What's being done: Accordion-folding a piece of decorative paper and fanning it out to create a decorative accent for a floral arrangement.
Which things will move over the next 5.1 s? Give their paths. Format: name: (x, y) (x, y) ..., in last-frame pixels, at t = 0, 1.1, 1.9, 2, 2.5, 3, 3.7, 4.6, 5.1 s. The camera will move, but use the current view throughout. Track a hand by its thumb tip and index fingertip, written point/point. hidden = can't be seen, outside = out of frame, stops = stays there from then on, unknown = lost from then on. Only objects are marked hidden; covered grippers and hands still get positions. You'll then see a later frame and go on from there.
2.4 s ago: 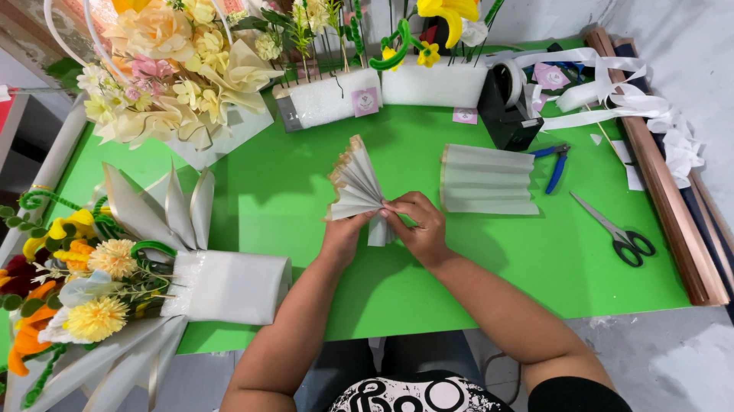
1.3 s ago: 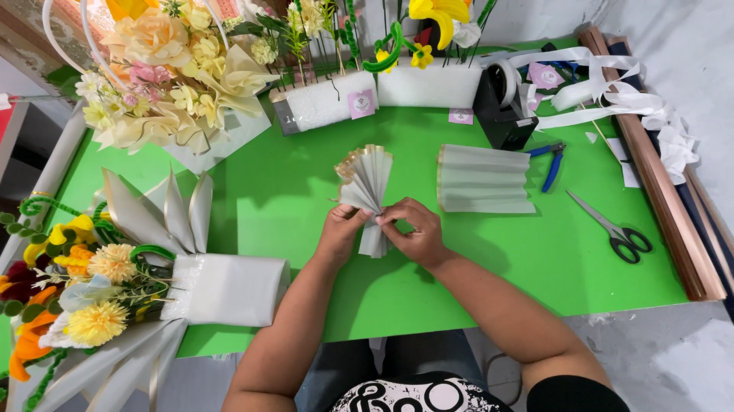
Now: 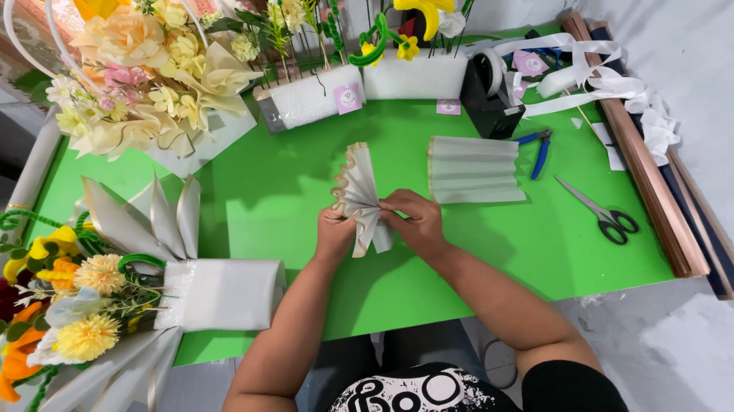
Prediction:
gold-edged grey paper fan: (361, 200) (433, 188) (386, 235) (384, 238) (383, 239) (387, 234) (386, 230) (388, 227) (390, 226)
gold-edged grey pleated paper sheet: (475, 171) (414, 163) (378, 163) (380, 164) (383, 172) stops
left hand: (368, 214)/(366, 212) (383, 222)/(386, 206) (355, 199)/(360, 194) (351, 197)/(359, 194) (347, 206)/(369, 201) (369, 215)/(371, 209) stops
right hand: (377, 213)/(380, 207) (426, 209)/(425, 191) (409, 212)/(407, 218) (404, 216)/(402, 223) (402, 210)/(397, 216) (406, 204)/(400, 208) stops

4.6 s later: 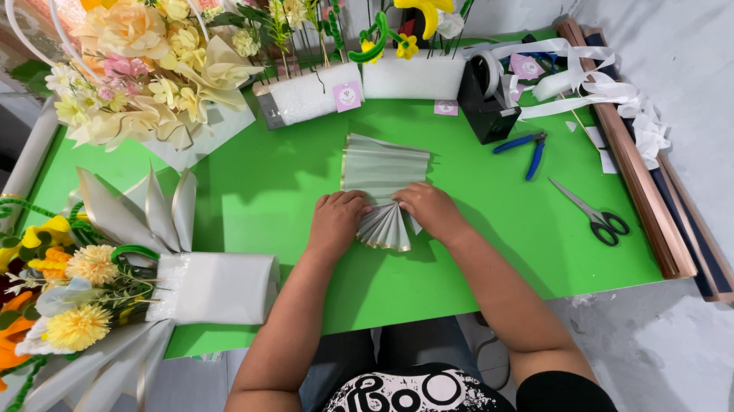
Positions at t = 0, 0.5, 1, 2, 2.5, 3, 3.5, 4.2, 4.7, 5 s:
gold-edged grey pleated paper sheet: (384, 167) (382, 169) (378, 170) (379, 175) (377, 178) (375, 177) (372, 179) (375, 183) stops
right hand: (400, 206)/(397, 200) (400, 206)/(400, 203) (401, 206)/(401, 204) (401, 207)/(402, 204) (400, 206)/(390, 188) (401, 206)/(399, 200) stops

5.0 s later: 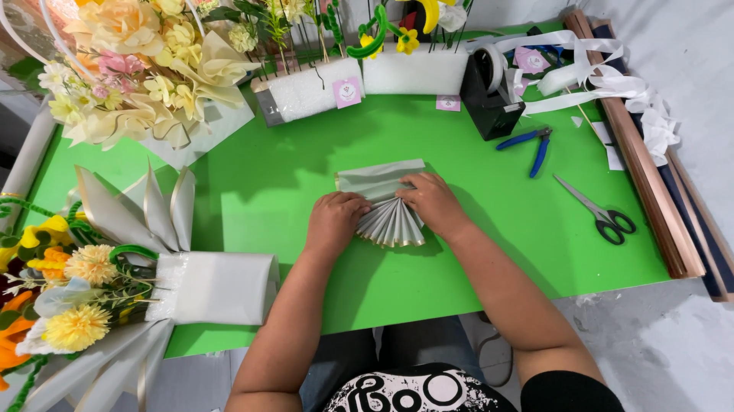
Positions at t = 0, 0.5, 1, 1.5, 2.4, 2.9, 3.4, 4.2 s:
gold-edged grey paper fan: (391, 221) (391, 220) (391, 219) (391, 219) (390, 218) (389, 217) (389, 220) (393, 175)
left hand: (368, 209)/(368, 206) (362, 207)/(365, 191) (367, 208)/(365, 205) (364, 209)/(362, 201) (365, 207)/(363, 205) (365, 209)/(365, 204) (367, 208)/(366, 204) (390, 199)/(388, 193)
right hand: (405, 200)/(399, 195) (403, 200)/(395, 186) (405, 201)/(403, 194) (405, 200)/(398, 183) (407, 200)/(403, 193) (405, 200)/(405, 194) (404, 201)/(398, 193) (396, 191)/(398, 165)

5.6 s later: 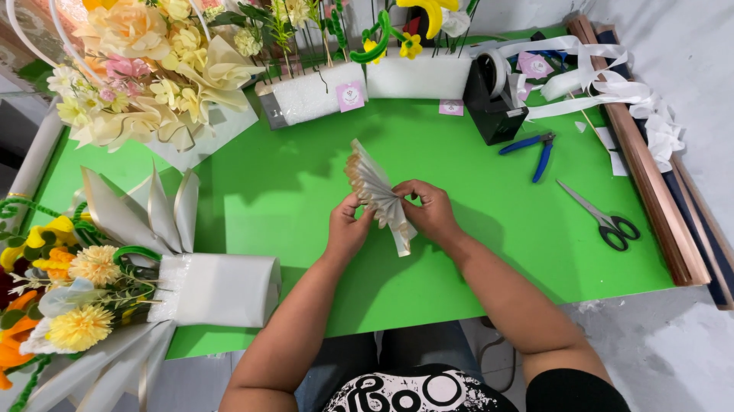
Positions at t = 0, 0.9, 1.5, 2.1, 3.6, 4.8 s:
gold-edged grey paper fan: (380, 196) (376, 201) (370, 199) (362, 195) (371, 202) (395, 227)
left hand: (377, 205)/(376, 195) (377, 211)/(373, 197) (378, 221)/(364, 207) (376, 212)/(373, 198) (376, 207)/(381, 215) (391, 239)/(395, 243)
right hand: (394, 200)/(396, 195) (394, 199)/(395, 198) (389, 203)/(394, 202) (378, 212)/(387, 213) (385, 207)/(404, 220) (391, 242)/(386, 227)

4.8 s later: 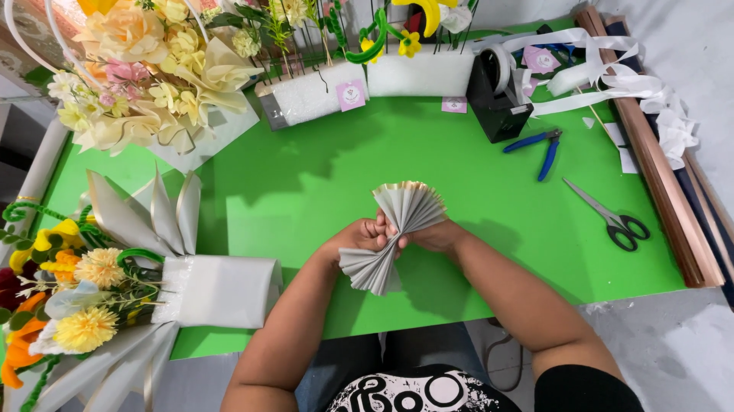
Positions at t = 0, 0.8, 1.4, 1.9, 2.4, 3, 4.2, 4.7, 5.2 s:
gold-edged grey paper fan: (397, 227) (384, 216) (393, 226) (381, 206) (369, 198) (361, 191) (368, 200) (375, 194) (385, 195)
left hand: (393, 239)/(397, 242) (395, 239)/(386, 209) (402, 252)/(404, 221) (392, 226)/(386, 202) (376, 209)/(374, 206) (372, 207)/(371, 206) (378, 215)/(368, 202) (371, 207)/(363, 208) (374, 213)/(370, 214)
right hand: (393, 242)/(387, 227) (422, 178)/(411, 158) (415, 208)/(413, 188) (434, 176)/(442, 150) (384, 213)/(389, 202) (377, 209)/(380, 203) (381, 220)/(386, 209) (385, 220)/(384, 200) (387, 214)/(390, 189)

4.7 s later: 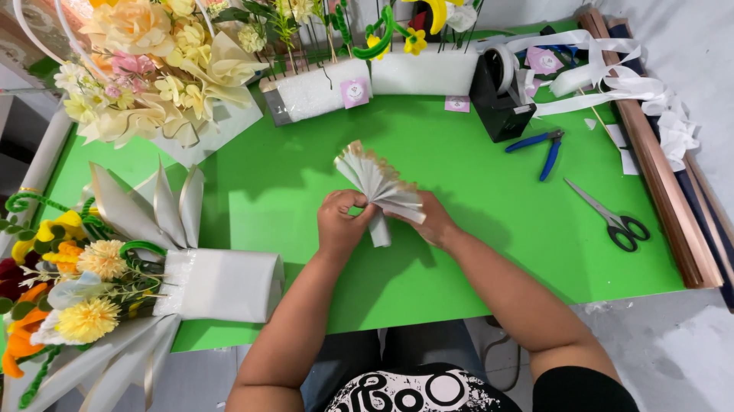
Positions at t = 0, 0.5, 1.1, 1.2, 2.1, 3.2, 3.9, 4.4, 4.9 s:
right hand: (388, 217)/(387, 198) (389, 212)/(392, 188) (388, 209)/(385, 197) (390, 212)/(386, 199) (406, 194)/(406, 164) (388, 185)/(380, 169) (399, 175)/(395, 171) (400, 169)/(391, 168) (401, 166)/(398, 151)

